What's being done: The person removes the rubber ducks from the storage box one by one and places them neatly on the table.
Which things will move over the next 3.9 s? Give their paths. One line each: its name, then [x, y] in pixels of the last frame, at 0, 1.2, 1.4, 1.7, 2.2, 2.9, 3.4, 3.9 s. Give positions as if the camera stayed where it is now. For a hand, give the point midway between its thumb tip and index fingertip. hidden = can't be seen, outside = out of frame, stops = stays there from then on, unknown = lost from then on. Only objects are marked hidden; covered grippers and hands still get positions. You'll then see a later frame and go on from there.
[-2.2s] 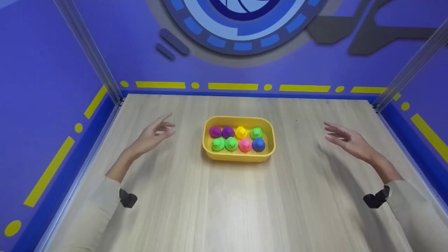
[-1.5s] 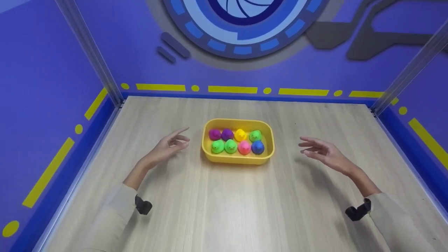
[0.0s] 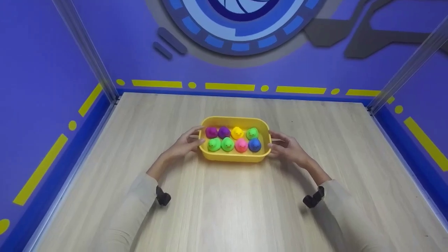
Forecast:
blue rubber duck: [255, 145] [255, 145] [255, 145] [255, 145] [254, 145] [256, 145] [258, 138] [263, 131]
right hand: [271, 141] [263, 137] [259, 141] [256, 146] [254, 148] [255, 147] [259, 142] [261, 133]

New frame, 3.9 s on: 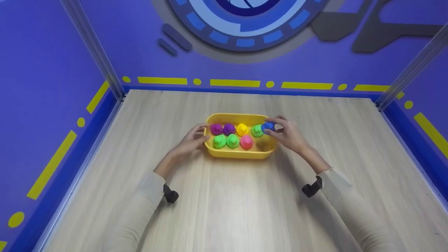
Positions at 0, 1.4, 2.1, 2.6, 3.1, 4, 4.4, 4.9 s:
blue rubber duck: [268, 127] [289, 129] [287, 140] stops
right hand: [266, 129] [290, 131] [287, 143] [286, 143] [289, 141] [290, 132] [280, 131] [263, 132]

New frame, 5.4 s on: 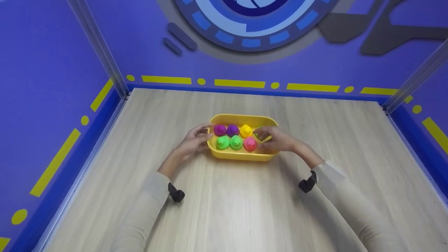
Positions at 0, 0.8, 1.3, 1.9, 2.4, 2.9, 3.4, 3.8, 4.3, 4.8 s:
pink rubber duck: [250, 144] [250, 145] [249, 145] [256, 140] [263, 135] [275, 130] [283, 129] [291, 129] [301, 131] [304, 136]
right hand: [258, 143] [251, 147] [251, 148] [258, 143] [264, 141] [275, 135] [283, 132] [290, 133] [301, 135] [306, 138]

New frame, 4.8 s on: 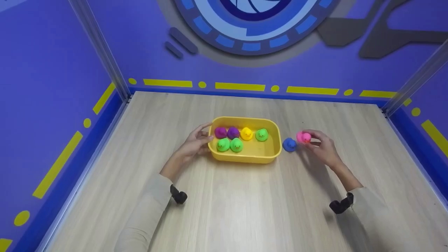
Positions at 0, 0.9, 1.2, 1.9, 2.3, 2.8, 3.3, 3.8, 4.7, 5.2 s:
right hand: [306, 140] [306, 148] [306, 149] [307, 147] [302, 143] [284, 136] [267, 136] [253, 141] [237, 150] [237, 150]

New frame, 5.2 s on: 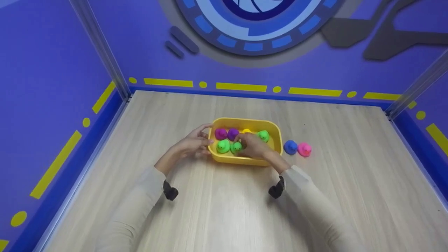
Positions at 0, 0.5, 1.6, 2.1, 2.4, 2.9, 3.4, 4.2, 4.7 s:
green rubber duck: [237, 147] [239, 147] [259, 139] [268, 133] [277, 133] [297, 136] [311, 141] [321, 146] [322, 152]
right hand: [237, 152] [241, 151] [261, 143] [270, 136] [280, 136] [298, 139] [312, 144] [323, 149] [325, 155]

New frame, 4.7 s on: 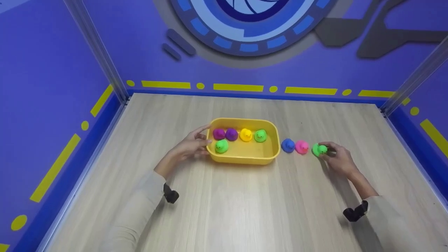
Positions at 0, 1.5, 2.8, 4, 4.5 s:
right hand: [322, 152] [324, 148] [294, 139] [248, 144] [232, 148]

